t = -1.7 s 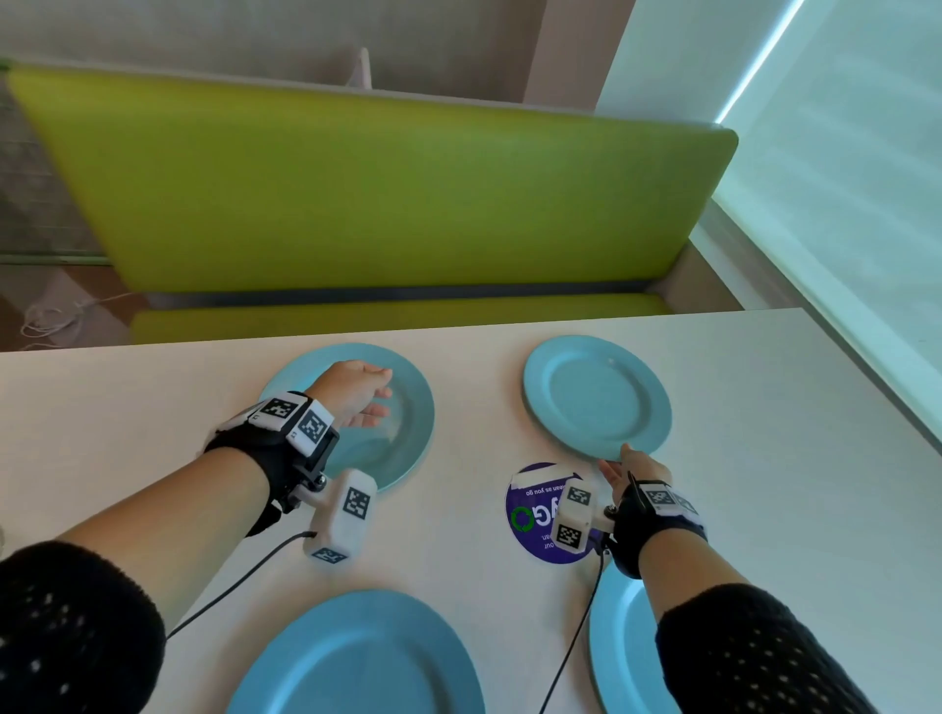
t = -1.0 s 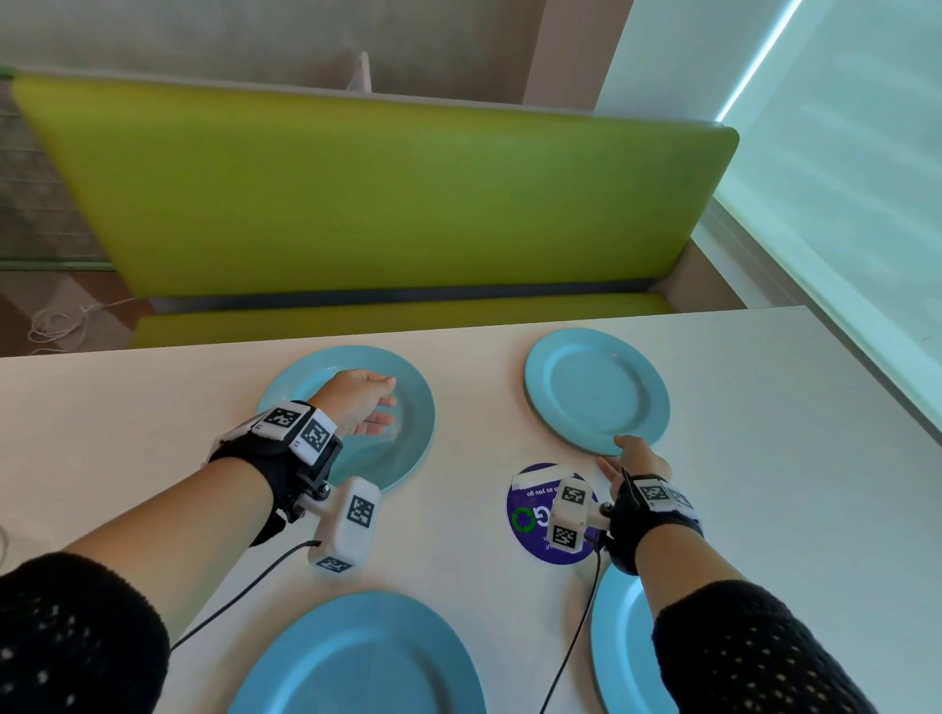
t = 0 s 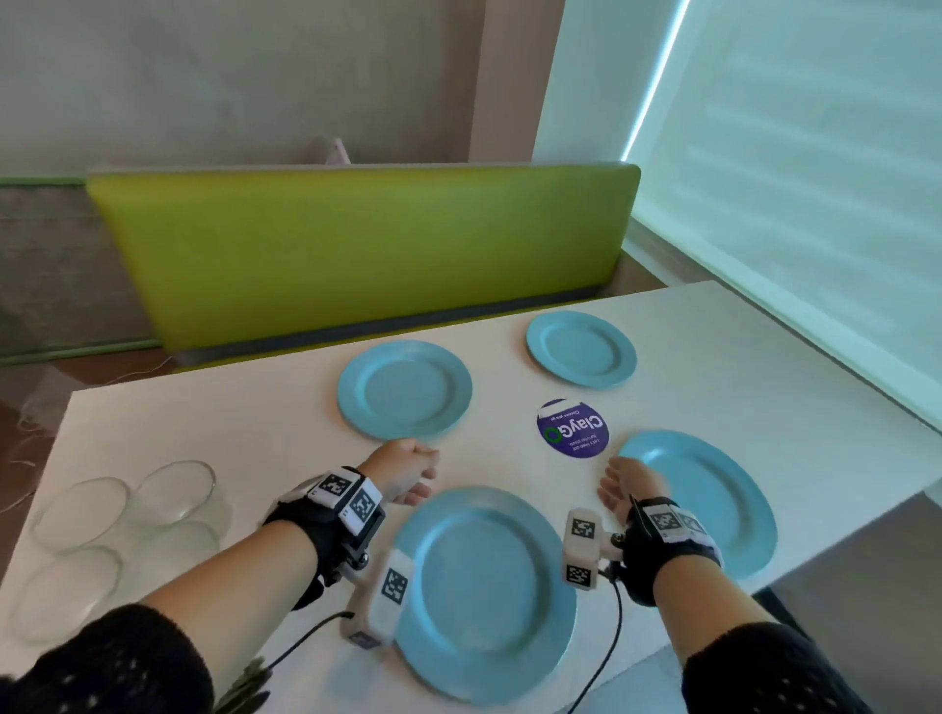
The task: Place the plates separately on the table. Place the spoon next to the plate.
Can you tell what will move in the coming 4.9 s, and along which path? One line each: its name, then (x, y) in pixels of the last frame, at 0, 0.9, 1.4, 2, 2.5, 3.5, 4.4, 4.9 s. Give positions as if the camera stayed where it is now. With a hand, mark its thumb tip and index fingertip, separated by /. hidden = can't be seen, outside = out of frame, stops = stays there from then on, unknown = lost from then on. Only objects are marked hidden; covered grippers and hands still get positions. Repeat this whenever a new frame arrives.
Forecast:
bunch of gold spoons and forks: hidden (151, 686) (157, 683) (172, 662) (297, 643) (457, 505) (447, 483) (450, 481)
gold spoon: hidden hidden hidden hidden hidden (591, 550) (561, 535) (575, 557)
left hand: (437, 450)/(438, 459) outside/(102, 668) outside/(107, 689) (117, 685)/(134, 664) (297, 681)/(291, 699) (472, 517)/(471, 522) (460, 493)/(458, 496) (459, 495)/(456, 492)
right hand: (611, 466)/(608, 467) (403, 699)/(395, 711) outside (371, 704)/outside (304, 650)/(282, 680) (581, 549)/(581, 554) (567, 533)/(568, 541) (570, 516)/(572, 523)

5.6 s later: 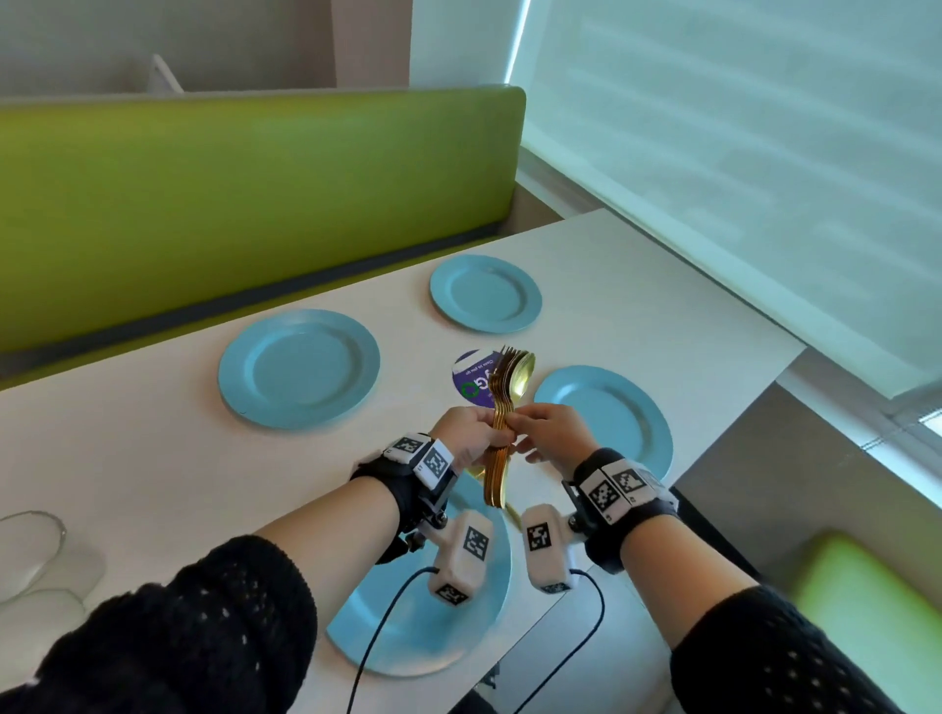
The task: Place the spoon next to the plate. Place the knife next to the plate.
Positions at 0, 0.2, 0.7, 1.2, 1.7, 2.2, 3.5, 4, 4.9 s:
bunch of gold spoons and forks: (502, 420) (521, 389) (508, 350) (516, 351) (524, 354) (526, 351) (406, 324) (406, 307) (410, 313)
gold spoon: hidden (545, 379) (643, 365) (640, 377) (635, 378) hidden (611, 340) stops
left hand: (512, 439)/(516, 431) (534, 408)/(536, 402) (517, 362)/(518, 359) (525, 363)/(528, 357) (531, 366)/(536, 360) (534, 368)/(535, 361) (413, 334)/(419, 332) (413, 314)/(418, 310) (418, 322)/(420, 316)
right hand: (507, 416)/(504, 425) (537, 382)/(537, 389) (636, 364)/(634, 368) (641, 378)/(637, 382) (643, 378)/(639, 388) (607, 345)/(601, 348) (544, 267)/(554, 272) (545, 286)/(556, 289) (528, 262)/(531, 266)

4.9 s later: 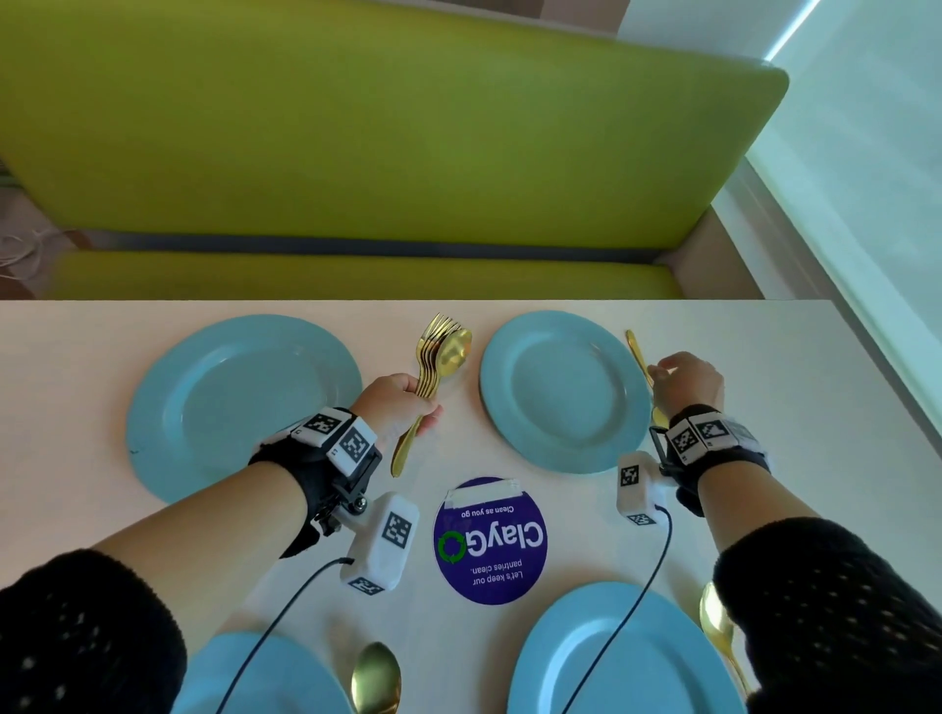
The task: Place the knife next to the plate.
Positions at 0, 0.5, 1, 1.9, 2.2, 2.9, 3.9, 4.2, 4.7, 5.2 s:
bunch of gold spoons and forks: (425, 390) (409, 429) (311, 445) (252, 382) (256, 383) (262, 391) (259, 379) (277, 384) (279, 387) (269, 396)
gold spoon: hidden (409, 459) (349, 463) (378, 410) stops
gold fork: hidden hidden hidden hidden hidden hidden (449, 404) (448, 408) (464, 395) (470, 396)
left hand: (432, 405)/(434, 402) (434, 461)/(429, 459) (338, 419)/(331, 457) (256, 395)/(265, 393) (264, 396)/(271, 393) (271, 412)/(274, 406) (285, 360)/(282, 385) (302, 368)/(302, 386) (302, 371)/(304, 388) (294, 388)/(293, 402)
right hand: (655, 365)/(658, 369) (436, 435)/(427, 420) (394, 458)/(392, 458) (382, 406)/(380, 419) (384, 405)/(388, 421) (369, 373)/(369, 374) (450, 393)/(464, 407) (455, 409)/(463, 417) (474, 399)/(496, 391) (472, 394)/(505, 390)

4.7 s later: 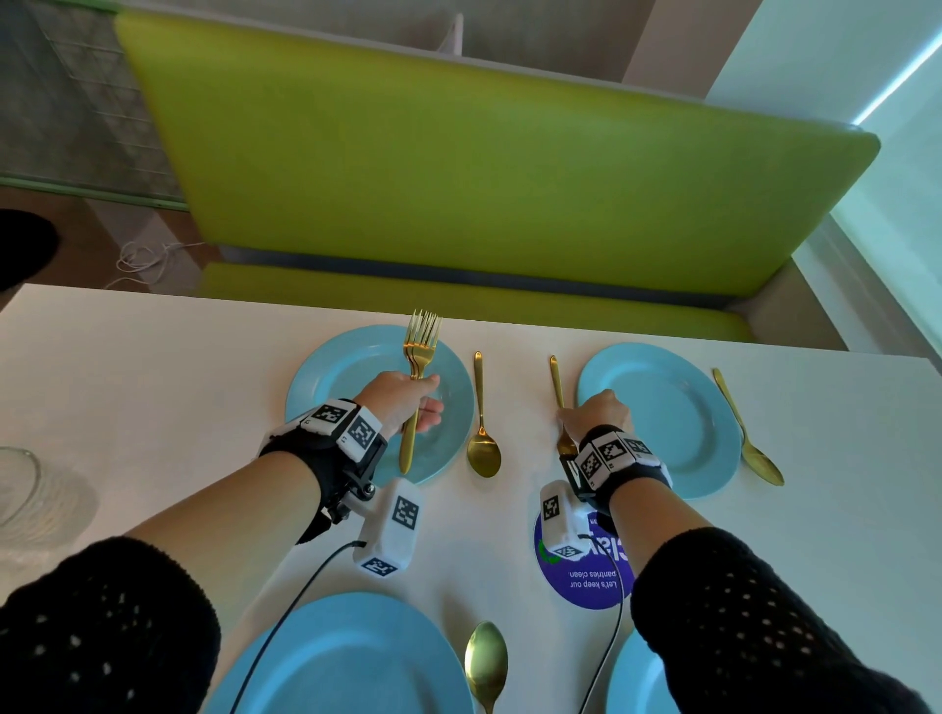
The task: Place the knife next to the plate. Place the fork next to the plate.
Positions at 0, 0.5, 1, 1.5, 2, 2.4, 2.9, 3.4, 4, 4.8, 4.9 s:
bunch of gold spoons and forks: (415, 386) (411, 391) (378, 417) (125, 472) (38, 388) (86, 352) (103, 347) (104, 351) (102, 378) hidden hidden
gold fork: hidden hidden hidden (151, 521) (184, 449) (261, 423) (262, 405) (275, 397) stops
gold fork: hidden hidden hidden hidden hidden hidden hidden hidden hidden (233, 650) (294, 682)
left hand: (437, 374)/(433, 389) (431, 387)/(430, 399) (379, 434)/(388, 436) (149, 528)/(144, 508) (62, 398)/(59, 423) (84, 359)/(116, 366) (111, 357)/(128, 359) (112, 364)/(126, 367) (102, 393)/(119, 390) (188, 666)/(222, 622) (211, 655)/(239, 618)
right hand: (570, 417)/(589, 412) (569, 412)/(597, 412) (493, 412)/(505, 403) (165, 507)/(182, 494) (217, 449)/(227, 452) (261, 426)/(290, 422) (271, 411)/(293, 408) (279, 398)/(318, 392) (230, 372)/(257, 382) (260, 631)/(233, 664) (323, 661)/(289, 707)

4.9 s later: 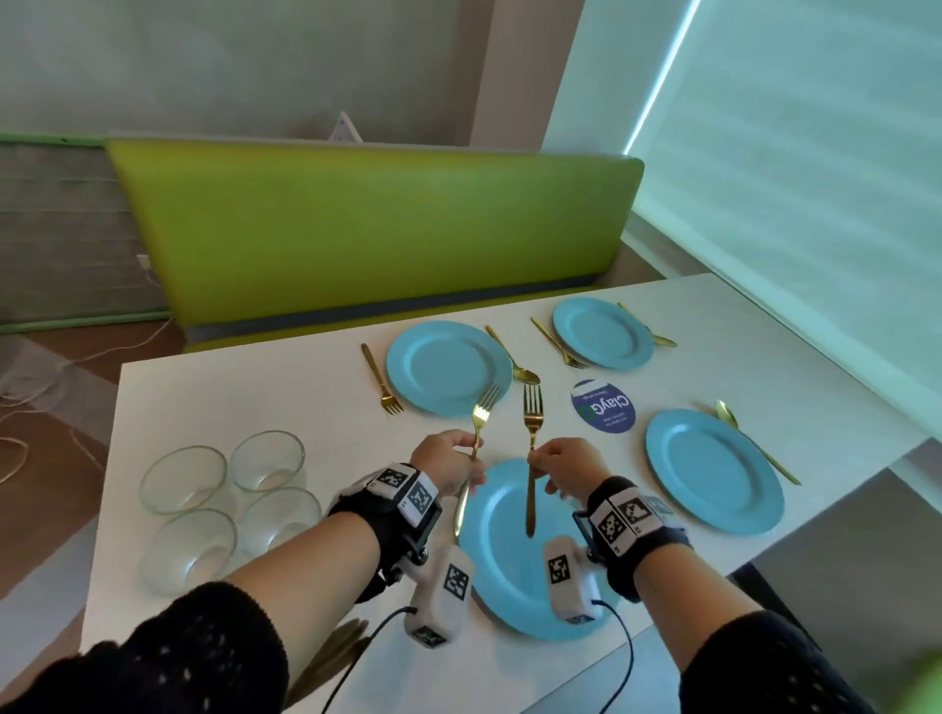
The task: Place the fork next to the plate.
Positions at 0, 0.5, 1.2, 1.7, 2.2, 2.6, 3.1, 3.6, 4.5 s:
gold fork: (531, 456) (651, 487) (646, 483) (652, 484) (657, 490) stops
gold fork: (473, 456) (546, 446) (583, 450) (595, 460) (596, 485) (502, 563) (406, 624) (409, 605) (426, 607)
bunch of gold knives: (327, 660) (327, 660) (327, 660) (327, 660) (327, 660) (327, 660) (327, 660) (327, 660) (266, 705)
left hand: (480, 468)/(485, 447) (524, 454)/(524, 440) (550, 456)/(547, 446) (553, 464)/(560, 456) (555, 471)/(562, 472) (491, 524)/(494, 528) (355, 600)/(353, 614) (320, 605)/(321, 604) (284, 632)/(285, 616)
right hand: (532, 454)/(533, 470) (652, 484)/(662, 499) (655, 482)/(659, 480) (656, 481)/(671, 475) (558, 487)/(561, 488) (487, 547)/(494, 563) (442, 592)/(445, 597) (450, 582)/(469, 576) (462, 583)/(494, 576)

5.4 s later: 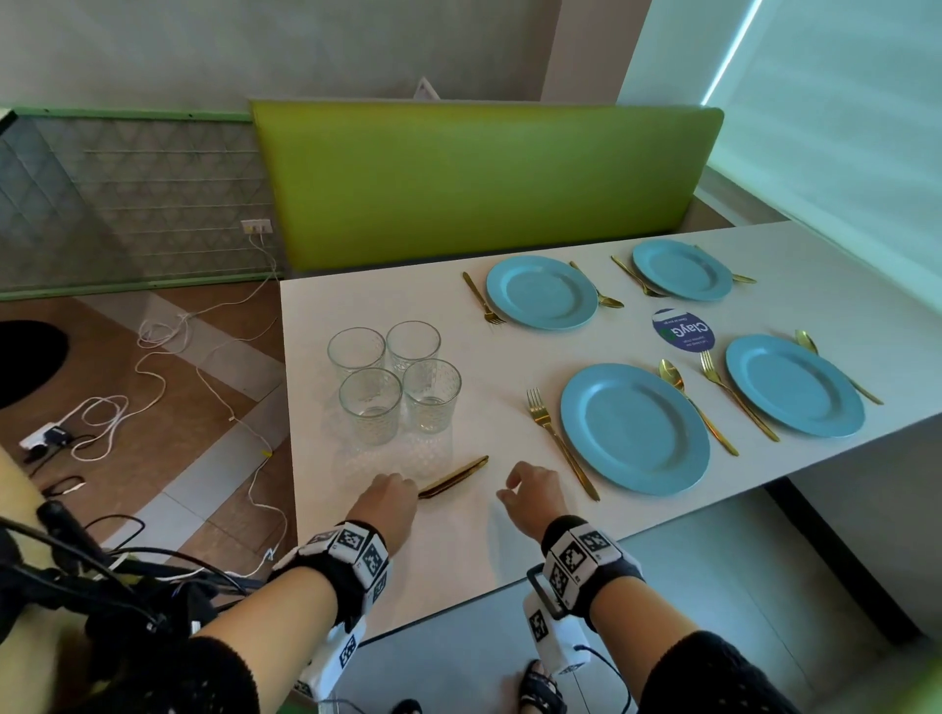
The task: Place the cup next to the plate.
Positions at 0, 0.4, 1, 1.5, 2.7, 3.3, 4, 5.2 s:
bunch of gold knives: (430, 487) (448, 476) (484, 466) (475, 439) (492, 440) (496, 424) (620, 383) (686, 343)
gold knife: hidden hidden (511, 473) (535, 451) (545, 448) (542, 429) stops
gold knife: hidden hidden hidden hidden hidden hidden (619, 400) (715, 394)
left hand: (394, 500)/(401, 489) (453, 491)/(454, 500) (496, 480)/(499, 488) (485, 452)/(487, 455) (496, 448)/(500, 452) (502, 432)/(505, 438) (621, 417)/(621, 415) (665, 371)/(672, 370)
right hand: (501, 485)/(510, 481) (487, 480)/(493, 492) (511, 464)/(513, 475) (535, 448)/(540, 454) (555, 452)/(551, 458) (585, 438)/(594, 449) (611, 403)/(620, 416) (722, 397)/(721, 404)

